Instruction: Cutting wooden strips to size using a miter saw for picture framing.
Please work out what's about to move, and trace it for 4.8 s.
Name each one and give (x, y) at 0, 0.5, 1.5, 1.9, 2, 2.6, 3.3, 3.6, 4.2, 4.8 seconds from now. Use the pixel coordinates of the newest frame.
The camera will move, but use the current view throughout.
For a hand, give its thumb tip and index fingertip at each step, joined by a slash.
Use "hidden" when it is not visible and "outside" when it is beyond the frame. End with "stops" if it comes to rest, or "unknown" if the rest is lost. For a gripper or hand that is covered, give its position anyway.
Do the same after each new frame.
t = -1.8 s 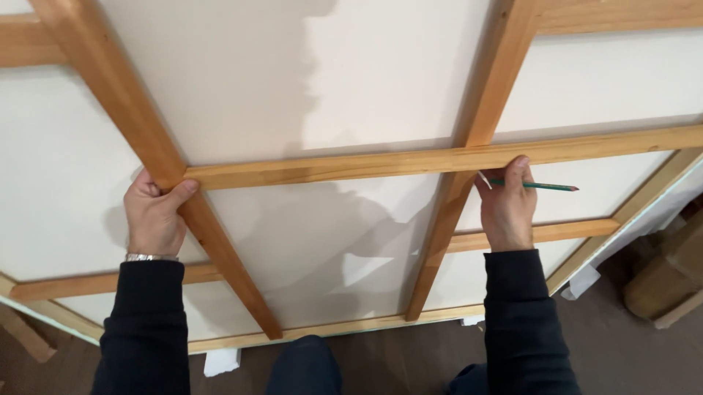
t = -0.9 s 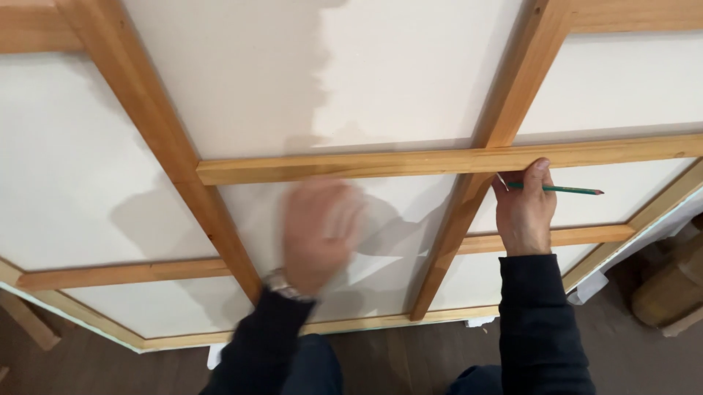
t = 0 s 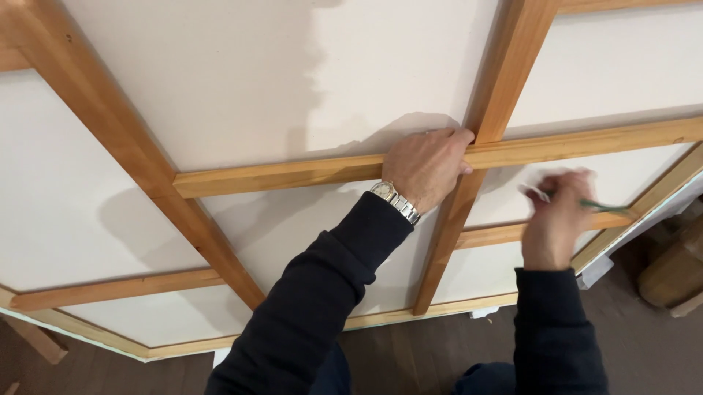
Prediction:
long thin wooden strip: (472, 157) (471, 153) (477, 155) (479, 153) (479, 154) (482, 154) (482, 153) (483, 153) (483, 155) (489, 159)
green pencil: (591, 204) (630, 185) (614, 86) (547, 119) (543, 121) (534, 119) (531, 119) (535, 119) (649, 153) (415, 314)
left hand: (472, 166)/(462, 141) (473, 167)/(465, 145) (474, 166)/(466, 141) (475, 167)/(468, 143) (474, 166)/(467, 143) (474, 166)/(468, 144) (474, 165)/(468, 143) (475, 166)/(468, 142) (475, 166)/(465, 127) (473, 173)/(468, 121)
right hand: (586, 173)/(560, 184) (586, 177)/(576, 182) (593, 111)/(590, 84) (532, 115)/(515, 123) (524, 120)/(512, 124) (516, 115)/(505, 126) (516, 114)/(505, 128) (516, 116)/(505, 129) (616, 141)/(598, 157) (408, 310)/(407, 317)

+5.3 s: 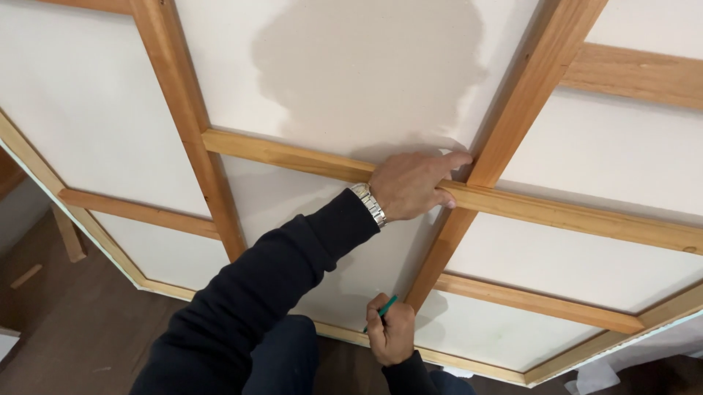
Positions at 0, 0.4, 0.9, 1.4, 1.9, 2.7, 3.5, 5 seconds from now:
long thin wooden strip: (467, 197) (467, 199) (519, 222) outside hidden hidden hidden hidden
green pencil: (380, 314) (393, 319) outside outside hidden hidden hidden hidden
left hand: (455, 205)/(466, 155) (454, 205)/(464, 154) (459, 192)/(462, 154) outside unknown
right hand: (377, 314)/(373, 319) (386, 317)/(384, 322) (411, 385)/(406, 393) unknown

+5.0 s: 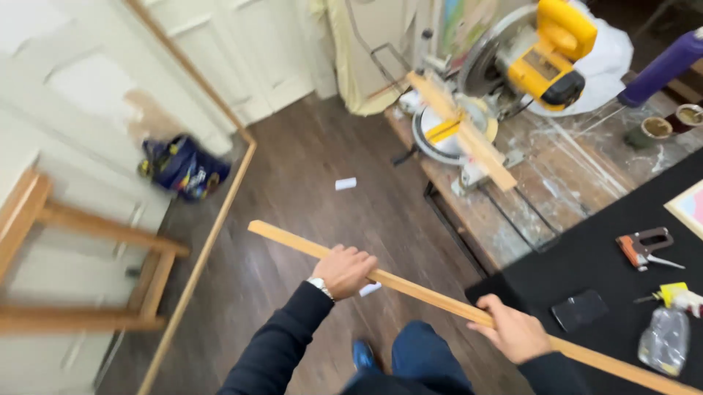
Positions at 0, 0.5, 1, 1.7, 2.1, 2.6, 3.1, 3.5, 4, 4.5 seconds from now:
long thin wooden strip: (467, 312) (463, 197) (494, 178) (502, 164) (501, 164) (503, 177) (501, 184) (499, 191) (501, 199) (455, 161)
yellow and grey miter saw head: (527, 57) (527, 57) (527, 57) (527, 57) (527, 57) (527, 57) (527, 57) (527, 57) (504, 68) (483, 95)
left hand: (373, 284)/(365, 272) (374, 107)/(374, 106) (410, 82)/(411, 73) (420, 78)/(421, 68) (418, 78)/(420, 69) (417, 77)/(420, 66) (419, 71)/(415, 69) (419, 76)/(417, 69) (416, 83)/(407, 75) (417, 80)/(414, 74)
right hand: (470, 327)/(483, 311) (472, 194)/(477, 186) (483, 156)/(490, 156) (537, 159)/(541, 165) (435, 54)/(436, 57) (448, 114)/(449, 122) (439, 205)/(448, 206) unknown

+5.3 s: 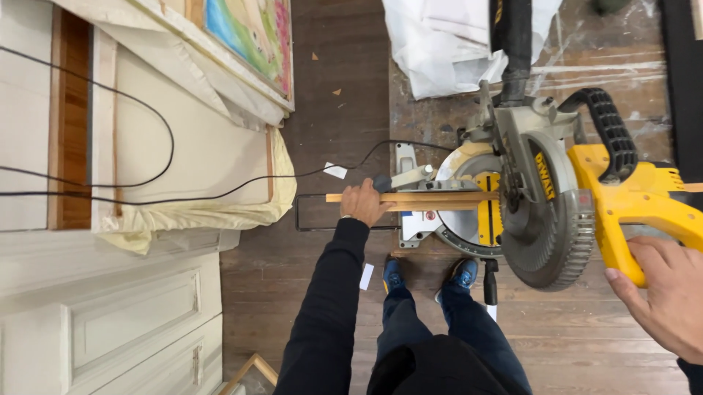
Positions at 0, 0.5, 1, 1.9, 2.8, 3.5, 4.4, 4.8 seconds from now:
left hand: (396, 207)/(370, 203) (397, 206)/(371, 193) (466, 197)/(470, 175) (460, 192)/(470, 180) (458, 190)/(468, 178) (459, 187)/(457, 181) stops
right hand: (609, 272)/(625, 251) (612, 270)/(629, 250) (607, 274)/(630, 249) (610, 274)/(626, 250) (608, 273)/(626, 248) (609, 273)/(628, 249) (614, 255)/(636, 261) (623, 248)/(641, 257)

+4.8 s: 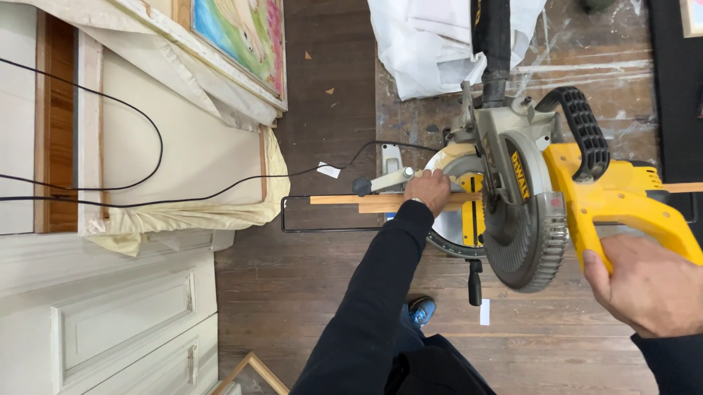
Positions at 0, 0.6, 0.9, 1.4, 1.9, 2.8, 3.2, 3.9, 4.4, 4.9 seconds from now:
left hand: (441, 189)/(440, 183) (441, 189)/(439, 185) (418, 221)/(407, 215) (381, 206)/(356, 195) (375, 193)/(351, 191) (381, 204)/(373, 198) (382, 205)/(373, 197) (382, 204)/(371, 201) (381, 203)/(371, 203) (446, 190)/(449, 169)

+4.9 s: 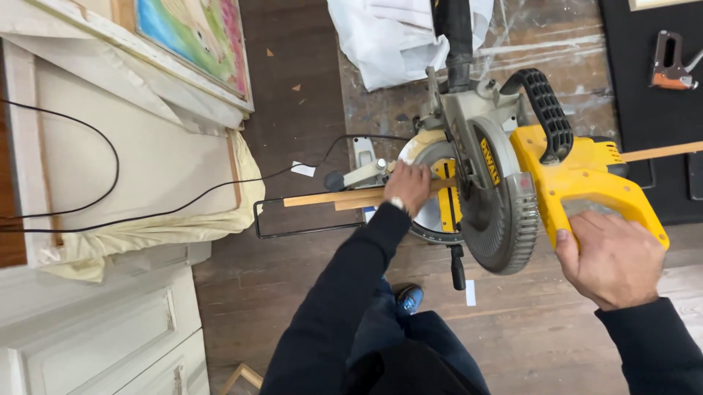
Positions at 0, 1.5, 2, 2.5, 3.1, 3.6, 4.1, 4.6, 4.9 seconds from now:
long thin wooden strip: (453, 182) (557, 171) (527, 179) (518, 189) (482, 175) (481, 207) (490, 244) (498, 249) (512, 251)
yellow and grey miter saw head: (516, 178) (644, 147) (569, 150) (524, 152) stops
left hand: (423, 180)/(424, 158) (410, 178)/(407, 175) (417, 186)/(415, 176) (418, 193)/(417, 180) (316, 215)/(302, 220) (297, 236)/(280, 225) (313, 304)/(297, 285) (308, 293)/(292, 282) (316, 285)/(305, 272)
right hand: (562, 231)/(574, 236) (664, 128)/outside unknown

